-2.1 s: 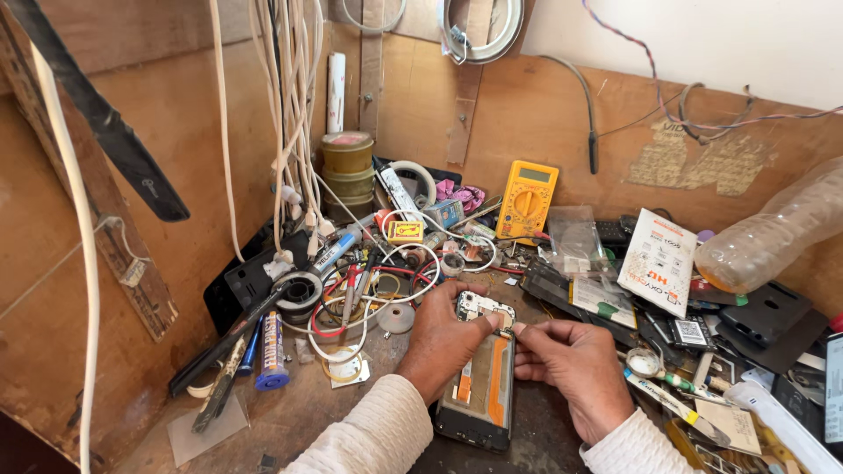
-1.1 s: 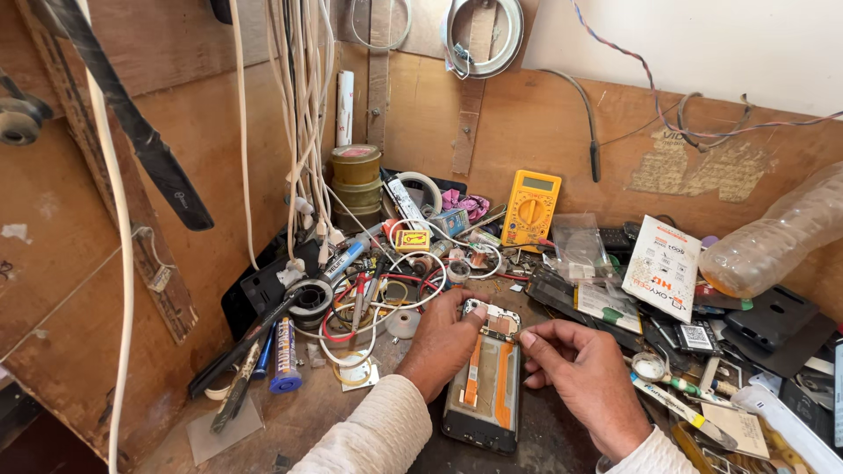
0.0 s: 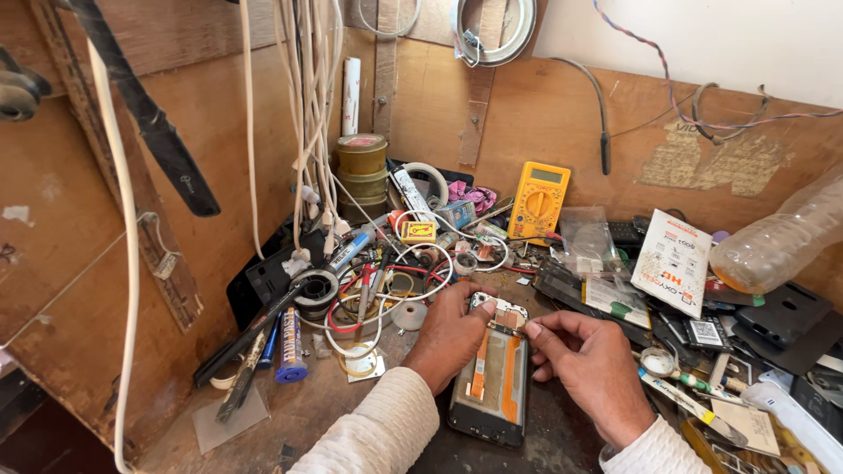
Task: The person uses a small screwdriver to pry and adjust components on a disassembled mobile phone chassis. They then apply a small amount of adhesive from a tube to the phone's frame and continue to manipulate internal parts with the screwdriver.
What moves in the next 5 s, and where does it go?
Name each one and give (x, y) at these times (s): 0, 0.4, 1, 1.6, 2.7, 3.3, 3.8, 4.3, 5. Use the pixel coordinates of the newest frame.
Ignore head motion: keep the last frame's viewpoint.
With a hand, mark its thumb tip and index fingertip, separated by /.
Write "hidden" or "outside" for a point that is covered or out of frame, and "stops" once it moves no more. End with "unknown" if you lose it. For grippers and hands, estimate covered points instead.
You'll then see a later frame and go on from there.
left hand: (491, 304)/(492, 296) (491, 304)/(491, 297) (496, 301)/(502, 285) (495, 301)/(502, 285) (486, 294)/(503, 288) (487, 294)/(501, 287) (487, 294)/(500, 289) (489, 293)/(500, 287) (471, 274)/(491, 287)
right hand: (530, 327)/(527, 331) (528, 324)/(524, 337) (535, 324)/(529, 326) (536, 323)/(533, 324) (518, 318)/(512, 312) (515, 318)/(514, 312) (518, 311)/(513, 312) (512, 320)/(514, 317) (548, 348)/(546, 341)

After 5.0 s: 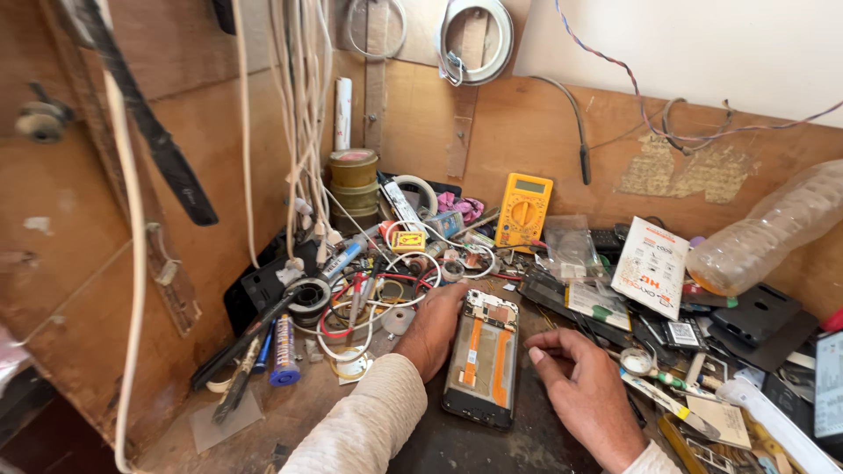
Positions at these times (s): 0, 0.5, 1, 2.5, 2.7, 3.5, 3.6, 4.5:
disassembled phone chassis: (483, 358) (482, 356) (483, 352) (471, 342) (468, 348) (472, 350) stops
left hand: (462, 282)/(482, 294) (478, 335)/(493, 291) (484, 327)/(499, 289) (475, 312)/(490, 289) (468, 319)/(478, 294) (503, 361)/(479, 298) (505, 372)/(481, 296) (500, 378)/(463, 302)
right hand: (537, 353)/(535, 347) (531, 351)/(534, 348) (529, 353)/(533, 351) (531, 357)/(531, 355) (530, 358)/(530, 354) (529, 360)/(530, 356) (530, 361)/(531, 357) (657, 315)/(651, 308)

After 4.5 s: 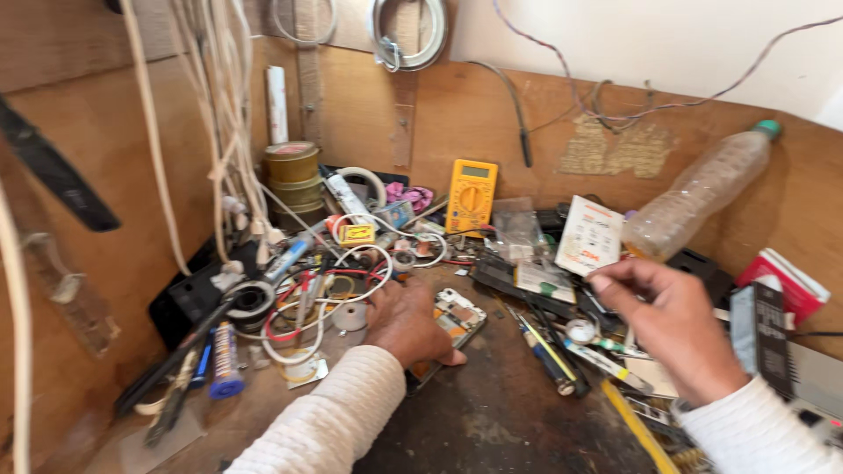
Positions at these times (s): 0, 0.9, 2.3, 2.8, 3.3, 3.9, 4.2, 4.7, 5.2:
flattened white and blue adhesive tube: (602, 362) (602, 362) (652, 306) (629, 336) (597, 344) (617, 304) (596, 284) (595, 322) (598, 333)
small bottle with blue and orange label: (402, 263) (402, 263) (402, 263) (402, 263) (402, 263) (428, 260) (441, 258) (496, 339) (498, 346)
left hand: (460, 363)/(419, 291) (460, 363)/(406, 288) (459, 362)/(410, 291) (458, 362)/(408, 291) (456, 347)/(420, 300) (422, 280)/(400, 255) (449, 274)/(431, 252) (509, 354)/(492, 338) (511, 360)/(500, 338)
right hand: (600, 287)/(594, 281) (614, 302)/(625, 301) (656, 311)/(664, 306) (596, 355)/(602, 335) (587, 368)/(591, 338) (587, 317)/(605, 300) (570, 290)/(582, 289) (565, 335)/(569, 306) (568, 349)/(571, 285)

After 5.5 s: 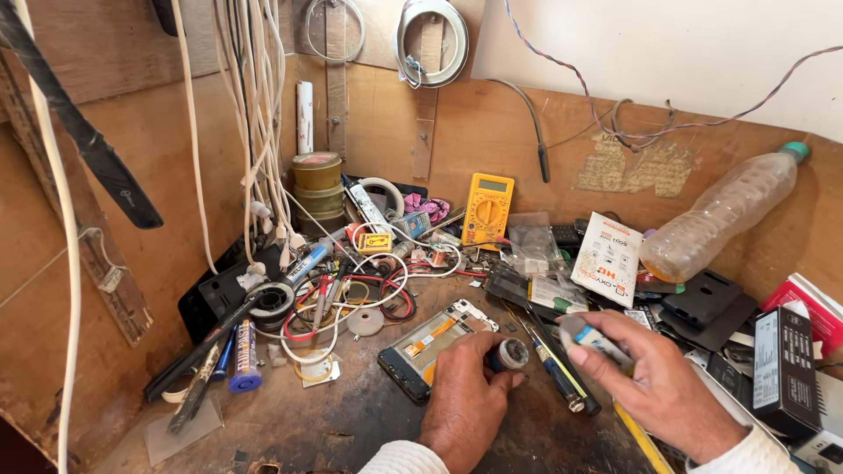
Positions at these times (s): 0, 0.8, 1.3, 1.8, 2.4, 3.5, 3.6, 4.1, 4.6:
flattened white and blue adhesive tube: (603, 346) (548, 357) (554, 356) (557, 359) (557, 350) (552, 354) stops
right hand: (571, 354)/(569, 326) (523, 368)/(528, 338) (535, 370)/(529, 339) (533, 377)/(526, 338) (516, 372)/(537, 333) (514, 369)/(524, 341) (515, 360)/(539, 346) (511, 363)/(524, 327) (510, 362)/(532, 338)

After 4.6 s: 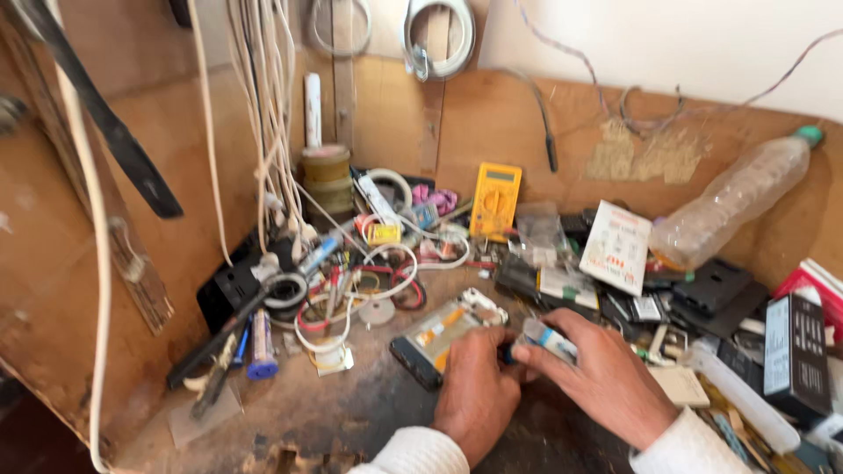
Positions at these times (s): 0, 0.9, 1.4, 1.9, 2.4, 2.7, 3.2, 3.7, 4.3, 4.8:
disassembled phone chassis: (449, 337) (449, 337) (451, 339) (460, 341) (484, 356) (495, 343) (482, 290) (462, 283) stops
flattened white and blue adhesive tube: (557, 344) (603, 369) (585, 368) (592, 371) (578, 339) (584, 330) (551, 326) (549, 328) (535, 326) (534, 330)
small bottle with blue and orange label: (511, 353) (460, 290) (434, 258) (434, 258) (434, 258) (434, 258) (434, 258) hidden hidden hidden
left hand: (530, 366)/(519, 344) (441, 269)/(424, 245) (491, 352)/(445, 297) (485, 363)/(452, 303) (484, 351)/(494, 321) (506, 310)/(482, 262) (499, 308)/(496, 301) (465, 305)/(467, 289) (460, 298)/(466, 282) (464, 298)/(469, 281)
right hand: (519, 350)/(540, 327) (564, 372)/(577, 358) (551, 372)/(568, 350) (559, 377)/(569, 363) (548, 343)/(551, 354) (552, 334)/(552, 340) (526, 322)/(526, 331) (542, 320)/(540, 320) (519, 315)/(527, 316) (517, 321)/(527, 315)

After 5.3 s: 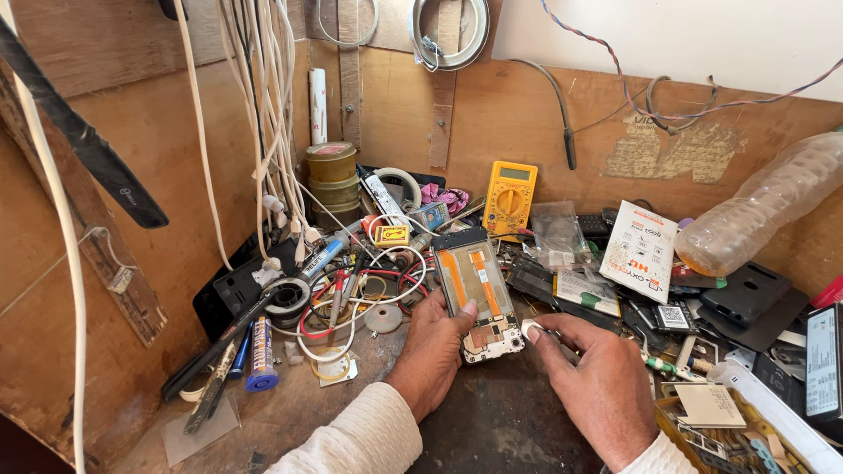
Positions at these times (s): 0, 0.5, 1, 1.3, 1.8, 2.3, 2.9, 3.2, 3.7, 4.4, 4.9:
flattened white and blue adhesive tube: (549, 337) (558, 321) (548, 329) (547, 332) (536, 335) (541, 328) stops
right hand: (532, 330)/(540, 319) (547, 321)/(547, 314) (532, 323)/(537, 307) (528, 325)/(533, 313) (528, 330)/(531, 317) (532, 327)/(528, 320) (534, 326)/(529, 319) (539, 323)/(535, 316) (535, 327)/(536, 314) (529, 335)/(528, 317) (538, 330)/(532, 319)

